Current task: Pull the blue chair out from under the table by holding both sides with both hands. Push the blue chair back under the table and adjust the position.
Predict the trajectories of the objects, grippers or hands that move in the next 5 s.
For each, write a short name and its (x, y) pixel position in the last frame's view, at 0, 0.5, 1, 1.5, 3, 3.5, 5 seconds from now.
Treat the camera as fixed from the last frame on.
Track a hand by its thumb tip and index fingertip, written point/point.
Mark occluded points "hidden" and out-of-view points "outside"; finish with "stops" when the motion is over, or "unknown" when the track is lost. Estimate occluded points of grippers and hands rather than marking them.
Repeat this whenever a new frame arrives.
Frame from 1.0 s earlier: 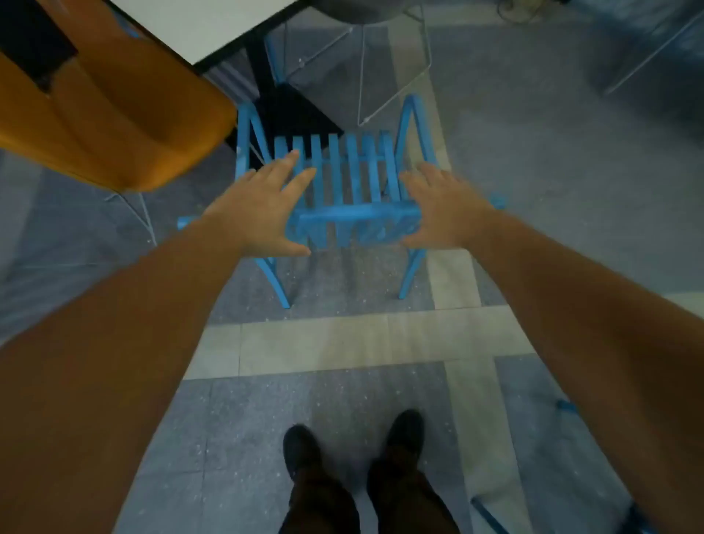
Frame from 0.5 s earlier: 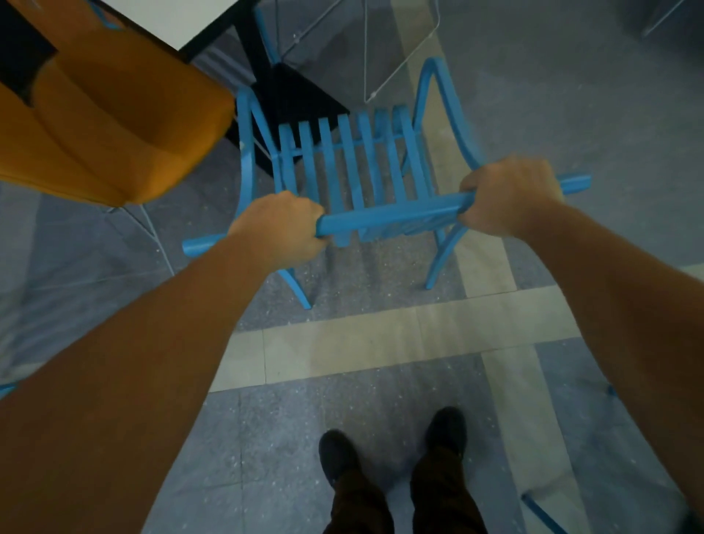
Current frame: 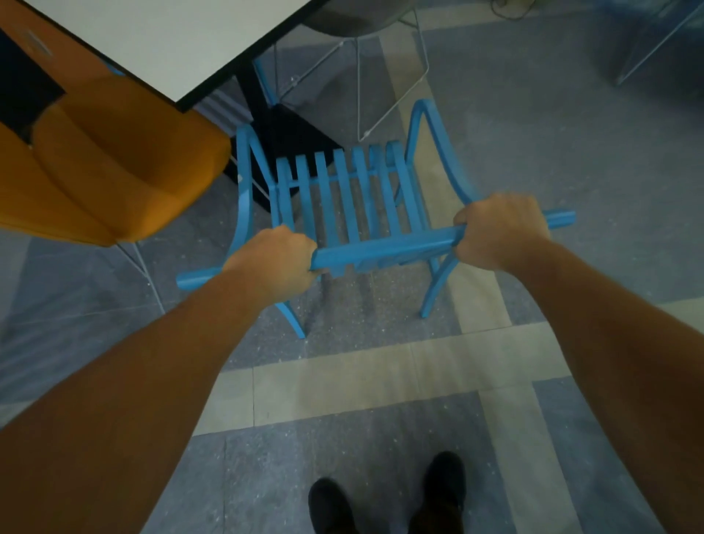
blue slatted metal armchair: (352, 218) (368, 192) (418, 150) (435, 117) (490, 57) (480, 42) (469, 32)
left hand: (322, 264)/(302, 270) (348, 241)/(341, 243) (408, 195)/(406, 198) (428, 174)/(431, 173) (538, 88)/(487, 127) (509, 72)/(470, 109) (489, 50)/(455, 85)
right hand: (465, 244)/(470, 240) (490, 210)/(495, 205) (525, 151)/(528, 146) (535, 119)/(546, 108) (551, 60)/(556, 52) (531, 40)/(536, 35) (510, 28)/(511, 24)

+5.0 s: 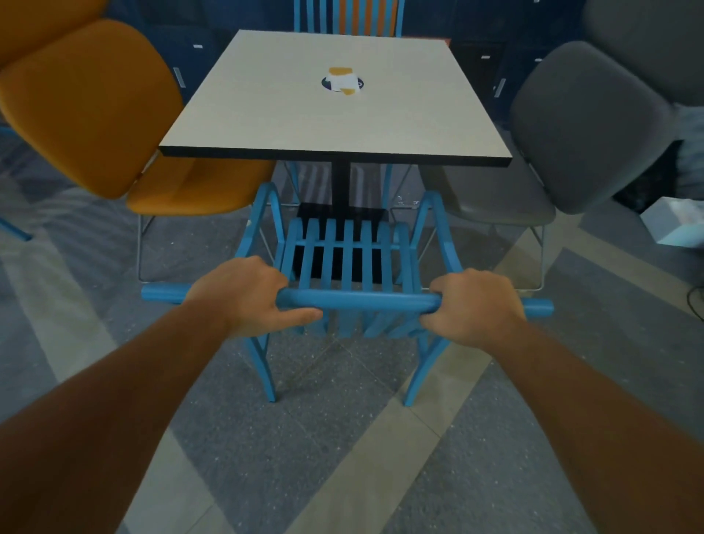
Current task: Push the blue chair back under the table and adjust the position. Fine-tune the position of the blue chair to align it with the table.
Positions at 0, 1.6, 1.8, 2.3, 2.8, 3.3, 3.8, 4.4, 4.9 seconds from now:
blue slatted metal armchair: (347, 275) (355, 257) (359, 261) (362, 272) (362, 278) (365, 264) (368, 262) (364, 251) (356, 235)
left hand: (318, 310)/(272, 309) (259, 276)/(261, 277) (272, 282)/(270, 284) (265, 288)/(260, 288) (259, 297)/(256, 297) (262, 278)/(261, 278) (280, 265)/(277, 266) (257, 258)/(247, 261) (260, 238)/(254, 244)
right hand: (423, 314)/(442, 312) (480, 260)/(491, 267) (475, 273)/(471, 278) (472, 292)/(473, 291) (473, 302)/(477, 292) (469, 276)/(474, 272) (489, 280)/(493, 277) (455, 263)/(459, 264) (449, 240)/(451, 240)

